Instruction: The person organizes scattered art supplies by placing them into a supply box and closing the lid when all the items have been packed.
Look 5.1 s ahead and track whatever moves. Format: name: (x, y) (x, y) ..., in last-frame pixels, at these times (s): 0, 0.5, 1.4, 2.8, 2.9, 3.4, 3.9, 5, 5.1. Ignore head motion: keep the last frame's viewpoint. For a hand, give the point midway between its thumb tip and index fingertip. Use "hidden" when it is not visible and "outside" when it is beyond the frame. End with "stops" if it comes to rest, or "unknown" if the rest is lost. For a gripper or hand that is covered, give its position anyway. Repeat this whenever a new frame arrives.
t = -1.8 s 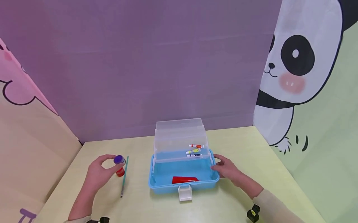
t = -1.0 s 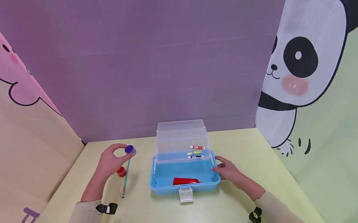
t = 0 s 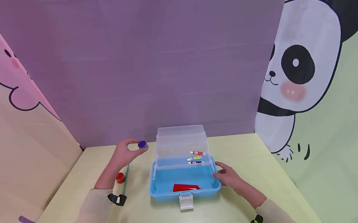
purple-lidded paint jar: (143, 146) (150, 141) (161, 137) (161, 134) (161, 135) (162, 141) stops
left hand: (140, 144) (146, 141) (157, 136) (157, 134) (157, 135) (156, 133) (153, 136) (138, 146) (137, 147)

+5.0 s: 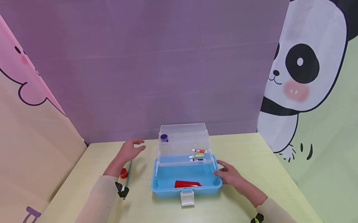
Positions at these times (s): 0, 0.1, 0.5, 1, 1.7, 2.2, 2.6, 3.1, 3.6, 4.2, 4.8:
left hand: (141, 143) (139, 144) (135, 149) (130, 155) (124, 162) (121, 167) (121, 170) (121, 170) (122, 170) (122, 171) (123, 167)

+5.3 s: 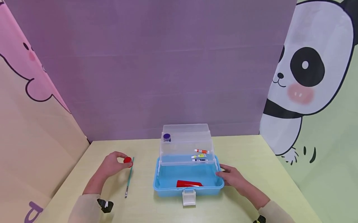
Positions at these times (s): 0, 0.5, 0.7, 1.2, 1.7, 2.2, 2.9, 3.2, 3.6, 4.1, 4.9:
red paint jar: (128, 161) (130, 155) (132, 152) (137, 146) (146, 139) (152, 136) (162, 131) (165, 130) (169, 129) (172, 129) (175, 131)
left hand: (127, 160) (128, 154) (131, 151) (136, 145) (143, 139) (150, 135) (159, 131) (162, 129) (167, 128) (170, 128) (172, 130)

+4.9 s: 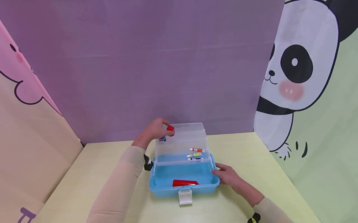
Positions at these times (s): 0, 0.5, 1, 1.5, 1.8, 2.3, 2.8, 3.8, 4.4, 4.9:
left hand: (167, 130) (166, 130) (162, 133) (154, 137) (148, 143) (138, 152) (131, 159) (122, 169) (121, 171) (121, 178)

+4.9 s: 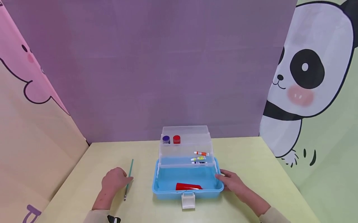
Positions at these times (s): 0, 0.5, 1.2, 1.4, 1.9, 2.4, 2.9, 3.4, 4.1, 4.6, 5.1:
teal paintbrush: (129, 180) (129, 178) (129, 176) (129, 176) (122, 171) (118, 159) (118, 150) (125, 141) (136, 131) (146, 125) (157, 120)
left hand: (124, 179) (125, 179) (121, 177) (120, 177) (115, 174) (112, 162) (113, 150) (120, 142) (131, 132) (140, 126) (149, 123)

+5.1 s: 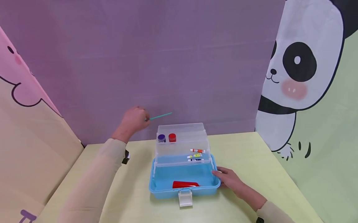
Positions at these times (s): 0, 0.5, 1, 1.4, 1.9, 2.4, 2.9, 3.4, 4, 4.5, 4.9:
teal paintbrush: (152, 118) (160, 119) (168, 123) (173, 123) (179, 123) (182, 123) (183, 124) (182, 129) stops
left hand: (144, 122) (152, 122) (157, 127) (165, 126) (170, 125) (174, 124) (174, 125) (173, 125) (160, 125) (141, 137) (131, 149)

